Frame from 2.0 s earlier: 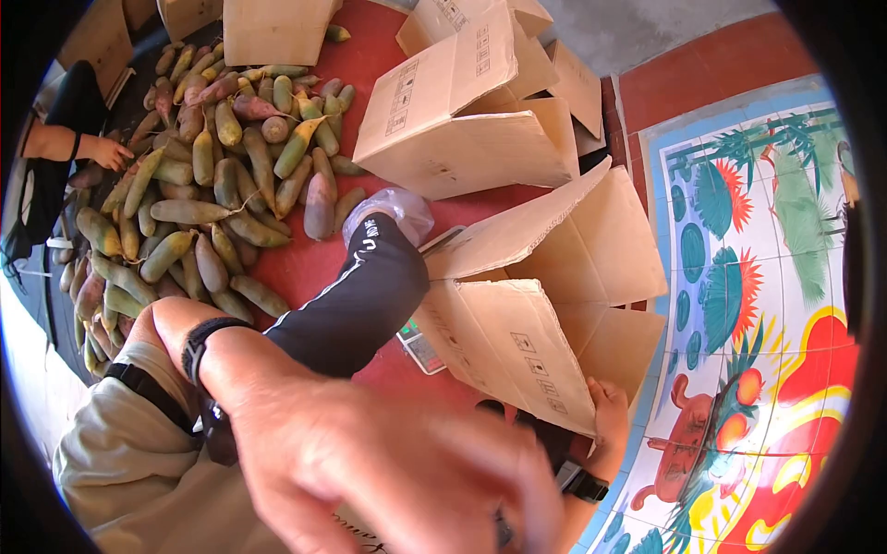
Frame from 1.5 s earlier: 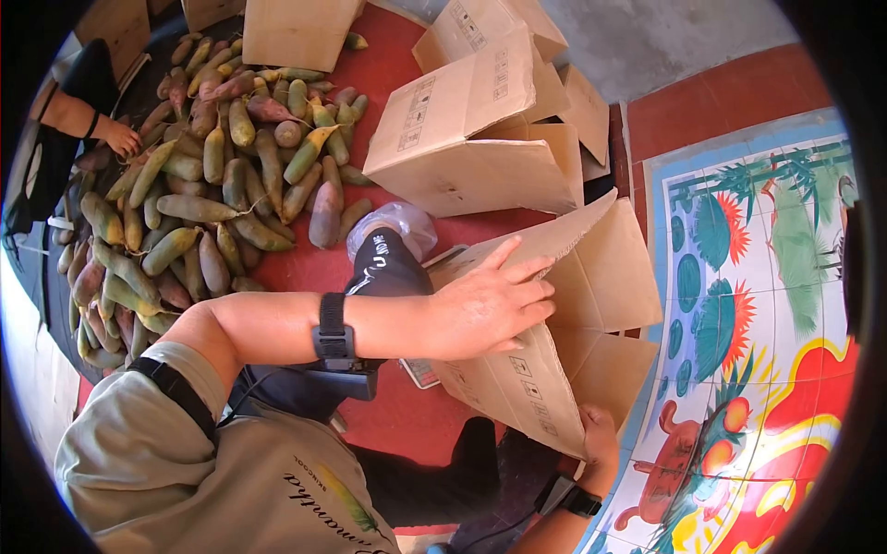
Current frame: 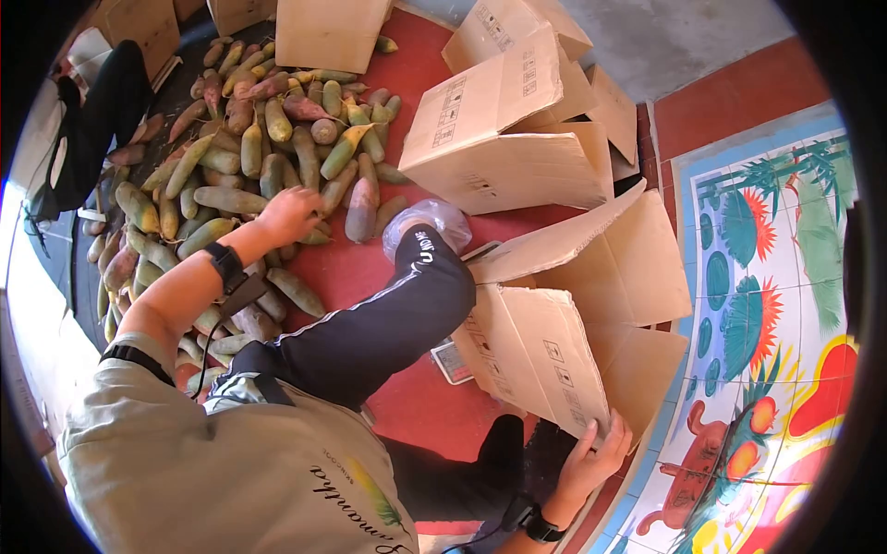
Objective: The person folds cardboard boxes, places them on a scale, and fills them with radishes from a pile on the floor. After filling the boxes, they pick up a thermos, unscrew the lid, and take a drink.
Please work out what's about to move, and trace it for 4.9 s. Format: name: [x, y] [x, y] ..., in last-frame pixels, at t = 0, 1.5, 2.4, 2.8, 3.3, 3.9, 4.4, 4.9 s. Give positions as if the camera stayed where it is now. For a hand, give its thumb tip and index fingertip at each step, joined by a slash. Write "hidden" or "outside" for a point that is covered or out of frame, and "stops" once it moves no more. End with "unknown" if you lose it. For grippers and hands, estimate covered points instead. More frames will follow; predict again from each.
long grey-green radish: [230, 199] [314, 192] [628, 414] [636, 386] hidden hidden hidden hidden
mottled yellow-green radish: hidden [258, 240] [258, 240] [258, 240] [258, 240] [258, 240] [268, 253] [282, 252]
left hand: [314, 220]/[319, 207] [297, 125]/[290, 157] [432, 244]/[451, 249] [281, 260]/[280, 247] [250, 242]/[259, 216] [256, 234]/[260, 219] [269, 242]/[269, 239] [285, 241]/[278, 236]
right hand: [594, 425]/[614, 413] [568, 435]/[581, 421] [598, 485]/[629, 461] [640, 426]/[657, 423] [622, 400]/[627, 396] [626, 397]/[620, 393] stops

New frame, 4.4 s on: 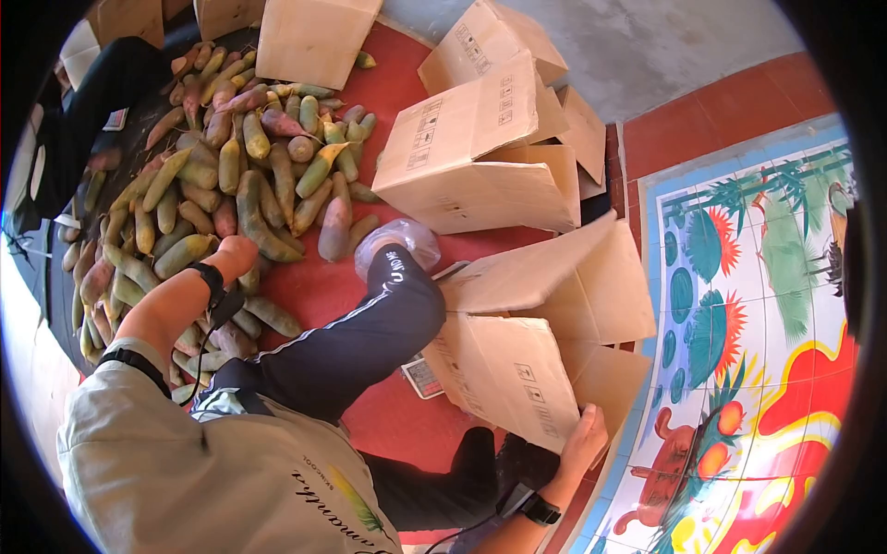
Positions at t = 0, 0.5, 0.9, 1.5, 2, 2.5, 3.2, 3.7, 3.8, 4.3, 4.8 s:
mottled yellow-green radish: [249, 276] [268, 278] [414, 355] [500, 429] [497, 426] [615, 407] [584, 402] hidden hidden hidden hidden
grey-brown radish: [242, 282] [242, 282] [242, 282] [242, 282] [242, 282] [242, 282] [242, 282] [242, 282] [242, 282] [242, 282] [239, 261]
left hand: [245, 260]/[245, 257] [262, 260]/[255, 255] [343, 208]/[330, 230] [481, 323]/[479, 364] [479, 321]/[469, 360] [318, 256]/[313, 255] [225, 299]/[227, 289] [228, 317]/[229, 306] [231, 309]/[234, 297] [248, 306]/[261, 289] [243, 302]/[256, 287]
right hand: [593, 408]/[581, 408] [593, 408]/[584, 408] [588, 436]/[597, 427] [459, 448]/[505, 414] [468, 462]/[503, 414] [610, 475]/[633, 458] [589, 403]/[597, 396] [595, 398]/[587, 407] [596, 398]/[586, 408] [592, 405]/[581, 411] [589, 407]/[579, 411]

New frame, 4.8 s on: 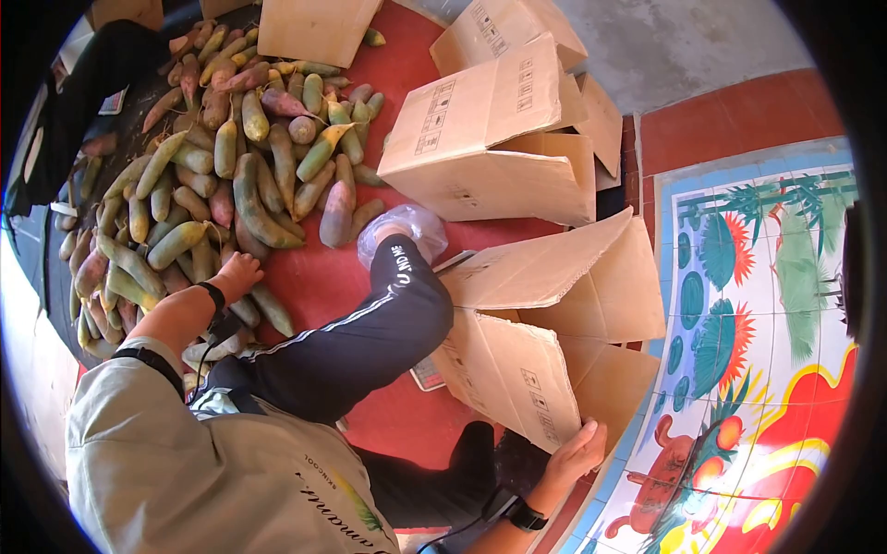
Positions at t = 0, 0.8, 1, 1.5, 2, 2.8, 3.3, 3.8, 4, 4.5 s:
grey-brown radish: [230, 256] [375, 307] [425, 416] [549, 451] [585, 415] hidden hidden hidden hidden hidden
thick purple-tipped radish: [226, 325] [226, 325] [226, 325] [226, 325] [226, 325] [226, 325] [235, 336] [242, 331] [244, 315] [307, 247]
left hand: [240, 291]/[253, 275] [343, 292]/[354, 250] [404, 396]/[416, 362] [377, 338]/[391, 324] [238, 321]/[244, 301] [224, 338]/[239, 322] [230, 337]/[241, 332] [233, 341]/[245, 330] [237, 331]/[251, 298] [306, 245]/[298, 184]
right hand: [595, 423]/[584, 424] [552, 454]/[566, 444] [442, 463]/[480, 435] [532, 486]/[578, 466] [591, 420]/[604, 414] [594, 421]/[586, 420] [593, 424]/[586, 420] [594, 426]/[585, 422] [592, 424]/[586, 421] [583, 442]/[593, 433]

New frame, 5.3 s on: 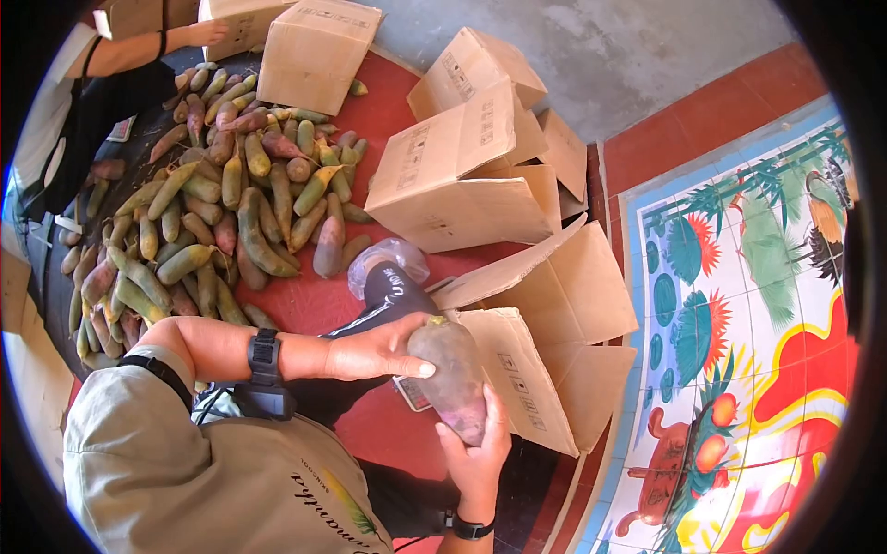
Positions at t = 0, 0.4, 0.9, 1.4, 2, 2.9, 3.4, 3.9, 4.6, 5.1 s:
thick purple-tipped radish: [449, 377] [598, 383] [566, 383] hidden hidden hidden hidden hidden hidden hidden
long green radish: [230, 306] [230, 306] [230, 306] [230, 306] [249, 295] [315, 223] [415, 354] [605, 376] hidden hidden
left hand: [437, 369]/[446, 327] [323, 279]/[325, 245] [229, 321]/[232, 308] [235, 337]/[246, 323] [236, 348]/[243, 344] [294, 215]/[288, 193] [377, 289]/[401, 285] [326, 284]/[330, 280] [239, 342]/[240, 336] [252, 335]/[253, 323]
right hand: [439, 429]/[489, 385] [579, 416]/[619, 402] [566, 385]/[576, 376] [581, 379]/[574, 381] [582, 378]/[572, 382] [556, 398]/[570, 387] [431, 426]/[470, 387] [583, 434]/[619, 426] [579, 397]/[577, 402] [586, 393]/[583, 394]

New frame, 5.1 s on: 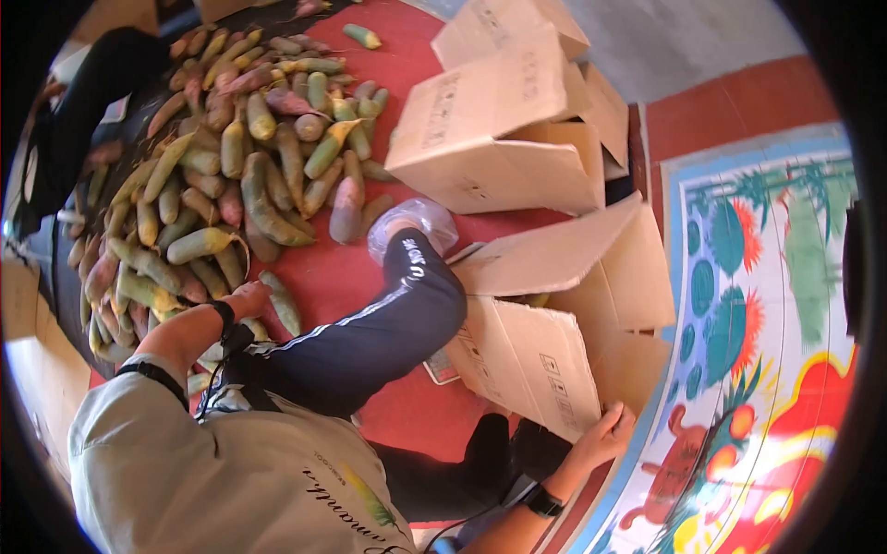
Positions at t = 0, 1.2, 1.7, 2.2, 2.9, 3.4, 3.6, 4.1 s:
blue and steel thermos: hidden outside outside outside outside [464, 547] [479, 533] [568, 528]
left hand: [265, 311]/[266, 297] [263, 236]/[274, 232] [253, 221]/[259, 220] [262, 224]/[269, 222] [258, 233]/[265, 230] [290, 243]/[301, 239] [323, 246]/[334, 238] [403, 296]/[420, 290]
right hand: [620, 406]/[616, 405] [510, 553]/[502, 553] outside outside outside [458, 553]/outside [478, 546]/outside [566, 548]/outside

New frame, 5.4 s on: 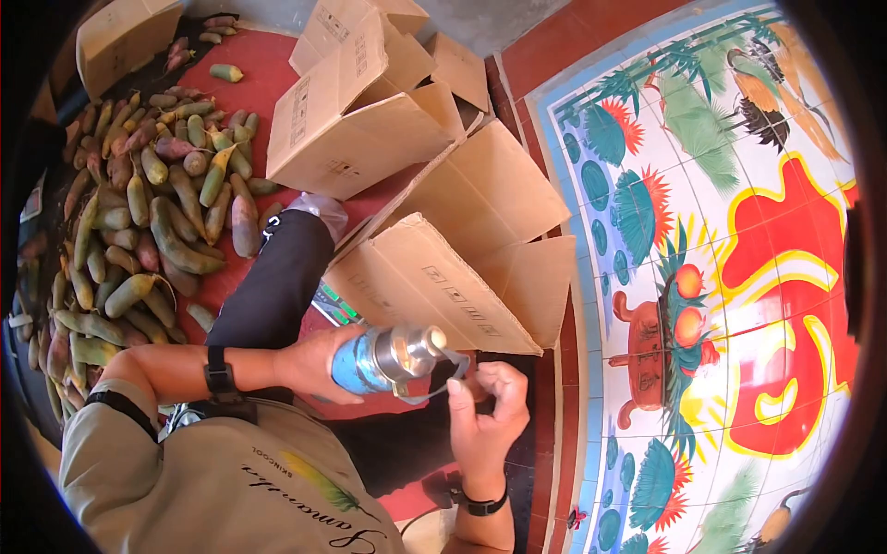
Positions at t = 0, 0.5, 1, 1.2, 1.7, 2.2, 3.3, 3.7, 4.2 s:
blue and steel thermos: [384, 359] [387, 372] [391, 385] [393, 388] [397, 392] [397, 398] [376, 417] stops
left hand: [359, 405]/[382, 340] [361, 397]/[366, 340] [370, 410]/[379, 357] [366, 413]/[382, 361] [365, 414]/[388, 363] [356, 422]/[385, 369] [328, 435]/[371, 382] stops
right hand: [451, 381]/[484, 367] [386, 388]/[442, 349] [388, 394]/[437, 367] [392, 398]/[438, 370] [392, 403]/[445, 373] [397, 415]/[440, 381] [387, 454]/[416, 388] [375, 455]/[416, 385] [367, 463]/[422, 373]

